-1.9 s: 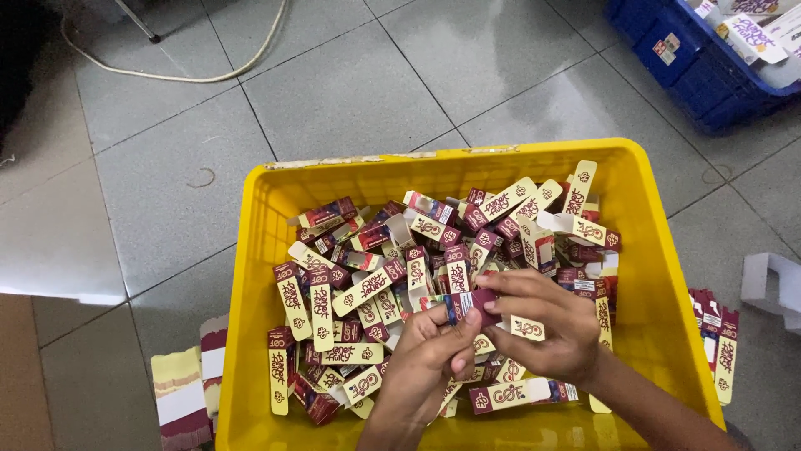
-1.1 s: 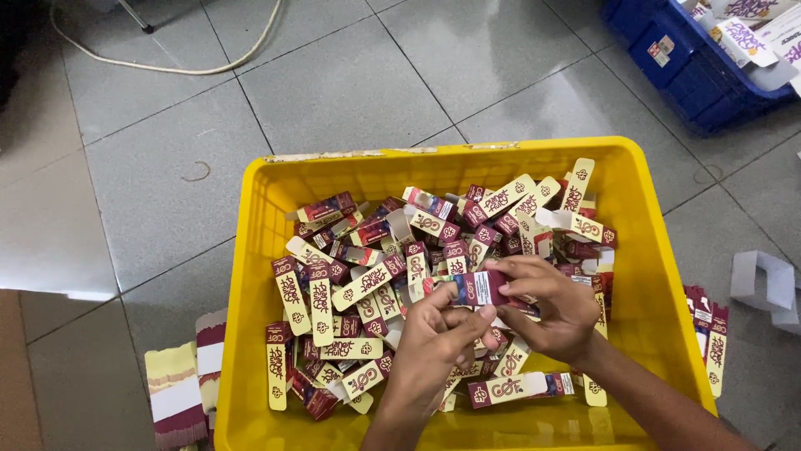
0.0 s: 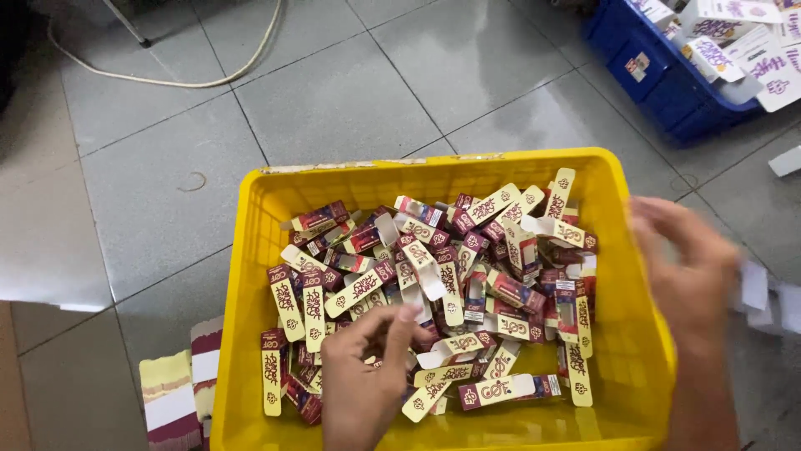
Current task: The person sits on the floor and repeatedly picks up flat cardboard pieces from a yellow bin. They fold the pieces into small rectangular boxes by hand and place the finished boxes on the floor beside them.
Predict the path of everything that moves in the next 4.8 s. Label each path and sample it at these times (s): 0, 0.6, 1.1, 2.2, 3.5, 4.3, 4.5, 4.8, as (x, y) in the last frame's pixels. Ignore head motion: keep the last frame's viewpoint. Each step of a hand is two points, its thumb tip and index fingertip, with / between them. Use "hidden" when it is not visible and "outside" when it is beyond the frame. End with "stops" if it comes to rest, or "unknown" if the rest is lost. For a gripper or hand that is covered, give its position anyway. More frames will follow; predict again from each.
maroon and cream carton: hidden (690, 324) (598, 262) (491, 297) (492, 286) (489, 291) (489, 287) (488, 280)
left hand: (414, 318)/(428, 322) (421, 323)/(449, 355) (484, 323)/(496, 302) (471, 296)/(475, 322) (488, 305)/(471, 260) (487, 314)/(476, 275) (498, 314)/(482, 277) (481, 315)/(480, 277)
right hand: (636, 228)/(641, 202) (677, 341)/(709, 345) (597, 295)/(580, 242) (471, 328)/(473, 300) (478, 311)/(478, 261) (495, 314)/(475, 270) (494, 306)/(480, 271) (485, 304)/(478, 272)

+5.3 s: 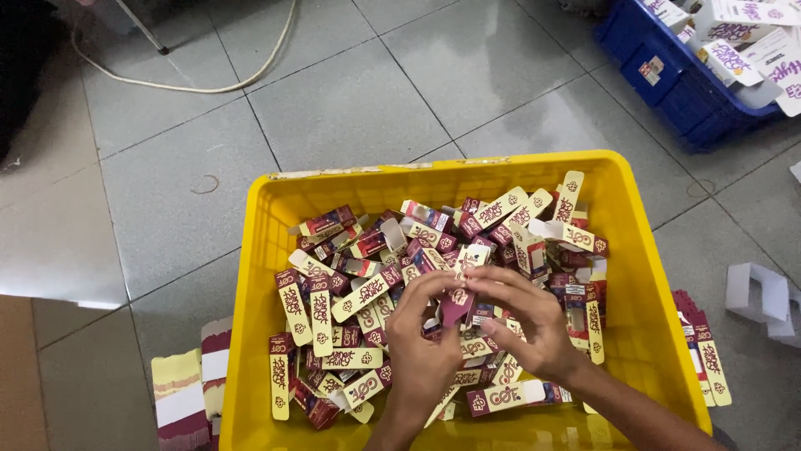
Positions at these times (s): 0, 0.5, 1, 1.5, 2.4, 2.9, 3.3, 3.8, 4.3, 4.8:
maroon and cream carton: (461, 296) (475, 298) (485, 295) (481, 294) (486, 292) (480, 296) (463, 309) stops
left hand: (452, 319)/(458, 284) (475, 321)/(475, 285) (483, 318)/(484, 285) (478, 317)/(477, 293) (471, 333)/(494, 307) (496, 319)/(465, 301) (475, 331)/(465, 341) (472, 326)/(462, 337) (469, 329)/(474, 331) (469, 326)/(472, 330)
right hand: (487, 331)/(468, 288) (494, 320)/(478, 283) (496, 314)/(485, 280) (495, 313)/(485, 282) (489, 324)/(475, 279) (495, 307)/(481, 282) (488, 318)/(482, 295) (500, 329)/(486, 302) (495, 323)/(491, 309) (495, 325)/(494, 315)

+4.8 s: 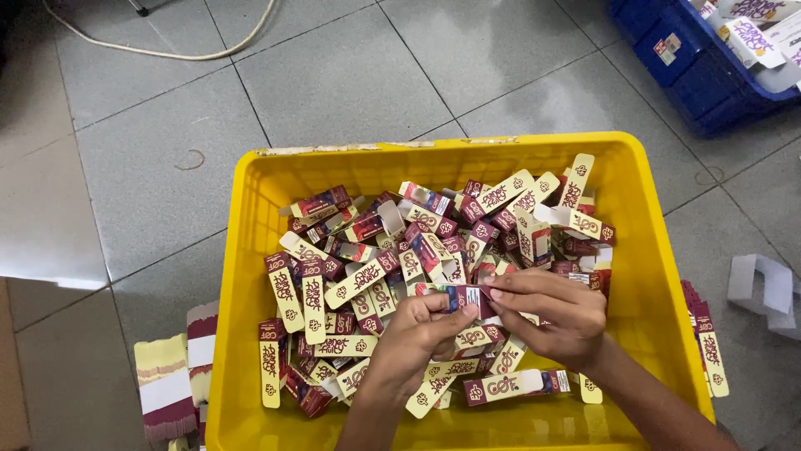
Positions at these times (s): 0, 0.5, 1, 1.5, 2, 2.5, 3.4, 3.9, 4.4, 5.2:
maroon and cream carton: (461, 299) (460, 297) (458, 295) (464, 298) (468, 301) (464, 302) (471, 272) (527, 270) stops
left hand: (470, 313)/(471, 316) (474, 310)/(477, 315) (467, 305)/(471, 314) (470, 308)/(469, 321) (474, 315)/(468, 327) (470, 318)/(475, 323) (466, 312)/(469, 274) (455, 306)/(447, 276) (483, 316)/(486, 299) (477, 324)/(480, 310)
right hand: (496, 312)/(497, 302) (497, 309)/(495, 300) (483, 323)/(487, 292) (488, 317)/(495, 299) (489, 319)/(493, 302) (489, 312)/(491, 300) (493, 290)/(508, 264) (594, 249)/(598, 218) (683, 370)/(715, 351) (685, 355)/(717, 332)

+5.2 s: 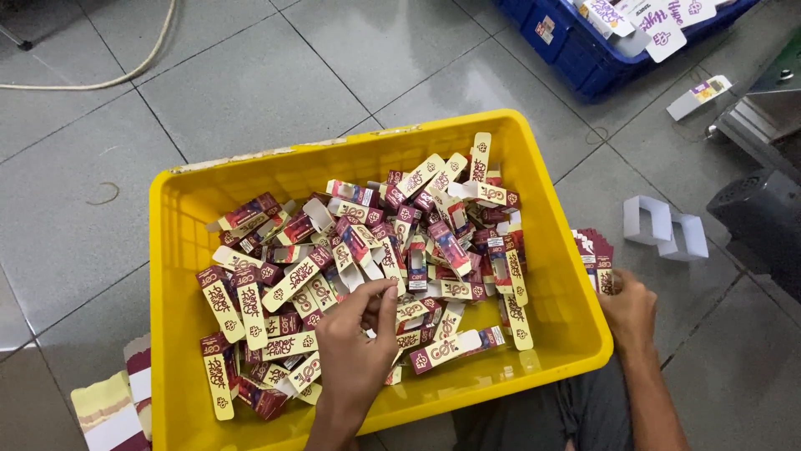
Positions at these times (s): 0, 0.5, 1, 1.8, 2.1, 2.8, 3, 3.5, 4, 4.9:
maroon and cream carton: (598, 267) (641, 249) (345, 268) (358, 257) (376, 250) (380, 273) (387, 268) (388, 264) (387, 263) (395, 260)
left hand: (394, 297)/(395, 283) (394, 297)/(396, 286) (368, 288)/(346, 258) (356, 271)/(348, 270) (360, 270)/(366, 275) (366, 280)/(375, 271) (372, 283)/(375, 271) (374, 276)/(379, 274) (372, 273)/(380, 277) (383, 283)/(379, 269)
right hand: (591, 295)/(613, 271) (633, 266)/(670, 247) (369, 302)/(361, 255) (385, 285)/(374, 257) (378, 289)/(385, 226) (392, 301)/(384, 258) (391, 292)/(387, 256) (399, 282)/(384, 256) (398, 285)/(380, 260) (405, 277)/(386, 257)

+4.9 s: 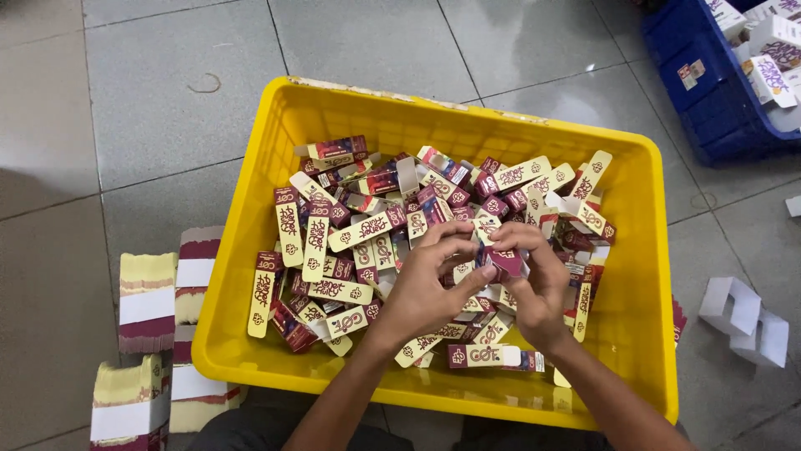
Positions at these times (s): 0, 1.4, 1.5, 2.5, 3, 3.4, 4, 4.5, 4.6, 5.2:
maroon and cream carton: (499, 254) (479, 248) (477, 246) (451, 244) (448, 240) (449, 237) (453, 244) (452, 239) (455, 237) (453, 255)
left hand: (492, 273)/(481, 257) (471, 261)/(470, 237) (470, 262)/(467, 244) (472, 246)/(451, 264) (470, 237)/(448, 256) (471, 236)/(451, 249) (479, 246)/(455, 268) (473, 251)/(458, 261) (471, 246)/(448, 242) (467, 265)/(460, 277)
right hand: (506, 274)/(493, 248) (484, 273)/(483, 258) (486, 270)/(483, 260) (480, 248)/(480, 238) (483, 249)/(482, 234) (488, 246)/(491, 236) (485, 246)/(492, 243) (476, 253)/(484, 243) (479, 249)/(482, 242) (487, 263)/(488, 258)

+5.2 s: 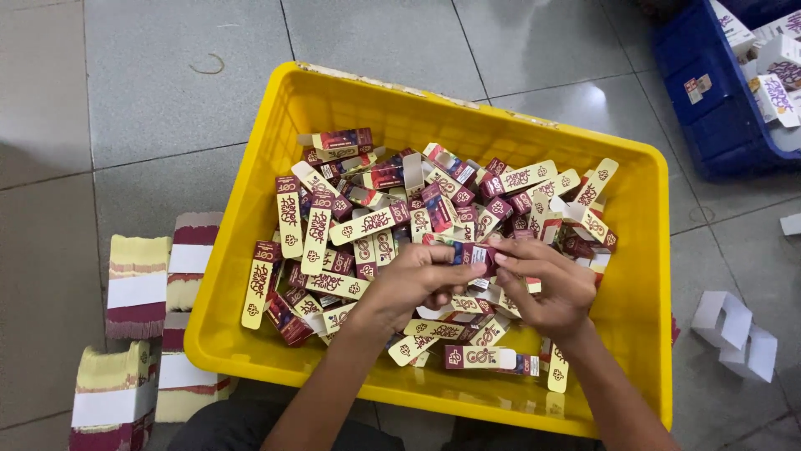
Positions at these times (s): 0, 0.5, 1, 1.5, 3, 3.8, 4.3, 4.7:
maroon and cream carton: (466, 256) (472, 258) (475, 256) (488, 258) (499, 179) stops
maroon and cream carton: hidden hidden hidden hidden hidden (664, 324) (779, 349) (573, 320)
left hand: (475, 266)/(467, 279) (480, 265)/(468, 281) (474, 258)/(470, 271) (486, 261)/(483, 275) (490, 277)/(465, 199) (479, 280)/(488, 265) (496, 289)/(504, 286) (547, 343)/(568, 298)
right hand: (497, 266)/(498, 261) (505, 260)/(506, 260) (488, 269)/(493, 256) (500, 271)/(507, 260) (587, 195)/(633, 163) (660, 354)/(666, 345) (786, 358)/(799, 357) (542, 342)/(550, 283)

